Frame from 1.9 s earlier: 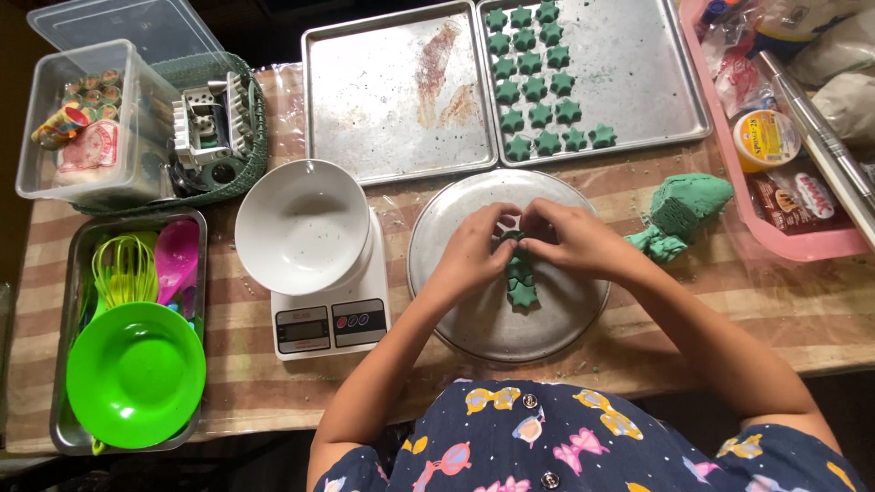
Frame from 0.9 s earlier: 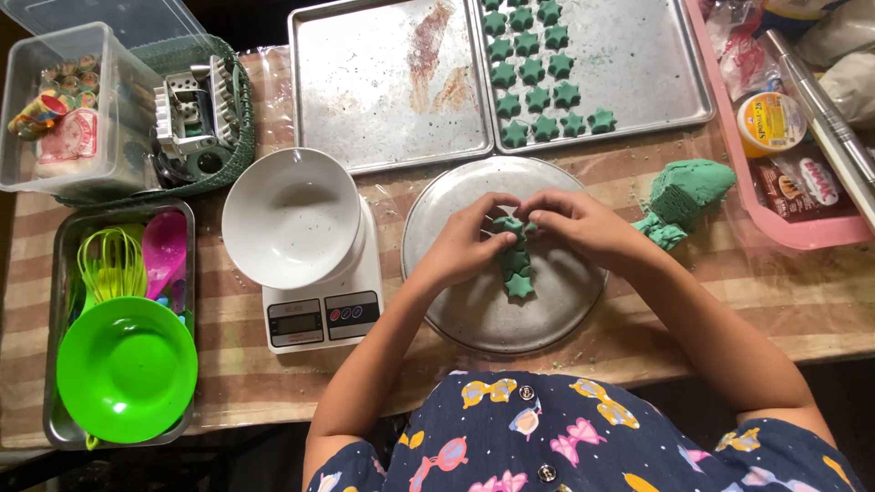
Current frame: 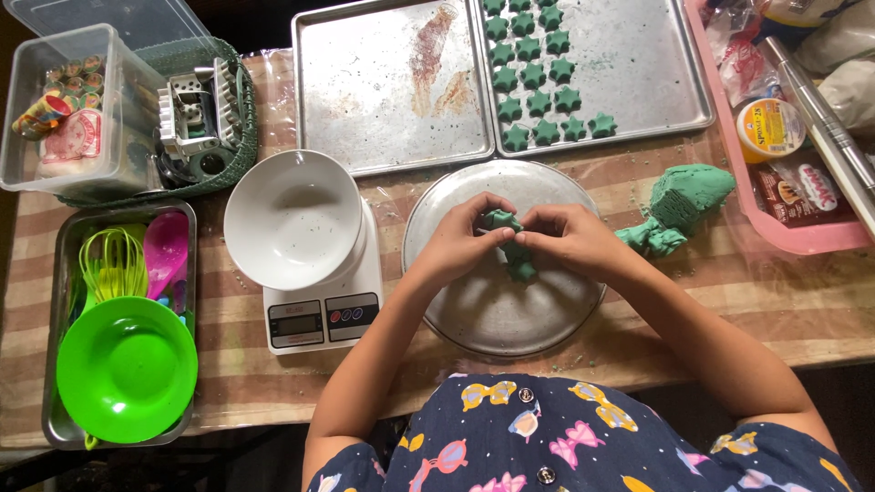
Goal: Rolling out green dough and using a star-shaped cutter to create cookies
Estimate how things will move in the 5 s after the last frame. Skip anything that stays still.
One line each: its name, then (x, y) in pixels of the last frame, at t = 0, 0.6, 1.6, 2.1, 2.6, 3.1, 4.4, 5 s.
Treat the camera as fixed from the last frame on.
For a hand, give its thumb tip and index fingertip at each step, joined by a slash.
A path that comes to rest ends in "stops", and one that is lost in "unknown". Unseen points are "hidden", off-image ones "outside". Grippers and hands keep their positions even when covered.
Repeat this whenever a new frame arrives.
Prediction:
green star-shaped dough cookie: (500, 221) (498, 219) (492, 210) (499, 202) (517, 218) (517, 214) (522, 215) (528, 218)
left hand: (512, 233)/(512, 209) (508, 230)/(505, 207) (506, 214)/(494, 195) (508, 206)/(497, 187) (530, 226)/(512, 208) (529, 226)/(518, 207) (526, 227)/(519, 201) (528, 227)/(524, 210)
right hand: (515, 243)/(508, 239) (517, 240)/(510, 234) (520, 257)/(514, 234) (571, 209)/(563, 198) (536, 231)/(530, 217) (546, 207)/(543, 197) (536, 232)/(529, 204) (534, 220)/(530, 211)

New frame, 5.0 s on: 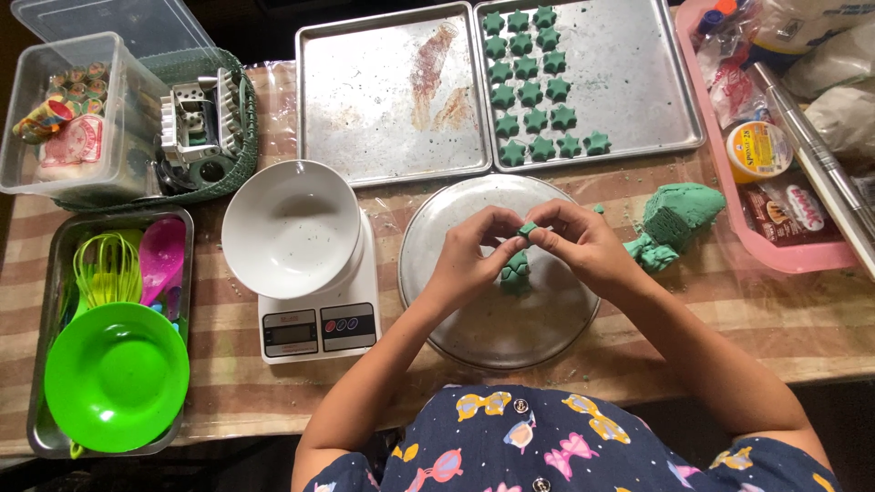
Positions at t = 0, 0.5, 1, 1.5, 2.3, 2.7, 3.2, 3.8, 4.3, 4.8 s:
green star-shaped dough cookie: (525, 231) (512, 228) (524, 233) (533, 252) (530, 231) (528, 236) (527, 239) (522, 219) stops
left hand: (525, 240)/(521, 224) (504, 222)/(510, 211) (508, 225)/(519, 214) (521, 240)/(529, 232) (515, 231)/(518, 215) (518, 236)/(517, 220) (519, 235)/(518, 225) (511, 226)/(506, 220) (518, 234)/(510, 221) (522, 236)/(513, 216)
right hand: (530, 233)/(527, 224) (588, 220)/(591, 209) (543, 238)/(529, 216) (552, 242)/(537, 232) (541, 232)/(537, 213) (543, 242)/(537, 223) (539, 241)/(536, 228) (539, 230)/(540, 213) (535, 231)/(541, 215) (541, 235)/(546, 220)

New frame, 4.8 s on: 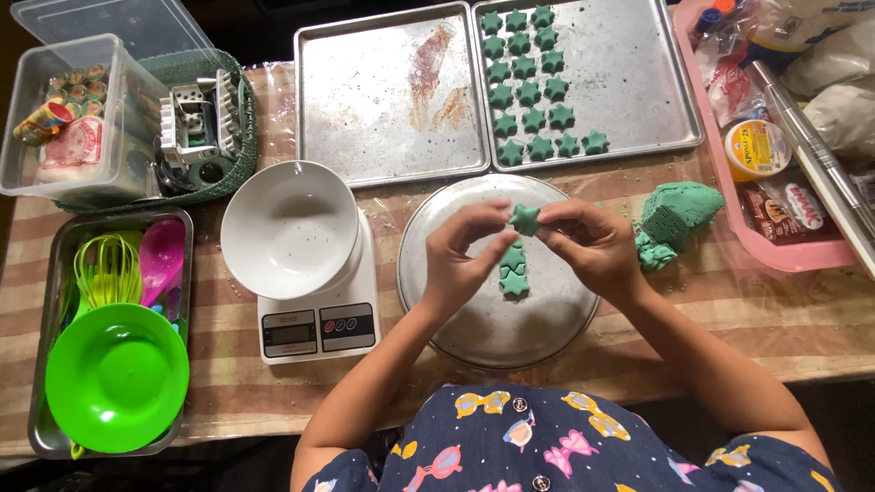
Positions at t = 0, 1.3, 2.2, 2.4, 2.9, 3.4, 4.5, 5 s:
green star-shaped dough cookie: (525, 219) (525, 220) (528, 246) (525, 237) (529, 239) (527, 239) (505, 223) (507, 224)
left hand: (520, 235)/(511, 215) (512, 229)/(513, 217) (531, 257)/(527, 236) (524, 242)/(518, 227) (526, 244)/(524, 221) (527, 246)/(525, 226) (512, 231)/(510, 210) (518, 238)/(513, 209)
right hand: (540, 235)/(545, 219) (538, 230)/(540, 222) (534, 247)/(532, 248) (531, 238)/(525, 237) (538, 238)/(533, 233) (533, 242)/(531, 239) (568, 219)/(581, 220) (553, 211)/(555, 211)

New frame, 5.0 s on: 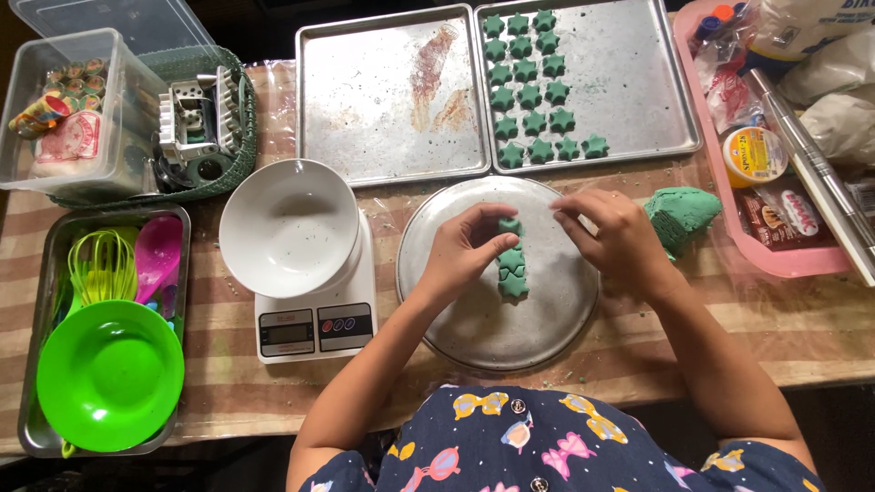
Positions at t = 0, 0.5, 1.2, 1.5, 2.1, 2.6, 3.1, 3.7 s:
green star-shaped dough cookie: (509, 225) (510, 229) (523, 229) (525, 228) (523, 238) (523, 235) (519, 239) (519, 231)
left hand: (519, 240)/(514, 211) (516, 235)/(511, 214) (526, 242)/(523, 217) (523, 237)/(522, 216) (529, 245)/(528, 226) (520, 238)/(519, 219) stops
right hand: (554, 214)/(556, 213) (553, 218)/(561, 225) (532, 239)/(530, 205) (534, 238)/(534, 210) (533, 237)/(531, 231) (534, 239)/(530, 225) (556, 222)/(541, 224) (534, 239)/(531, 222)

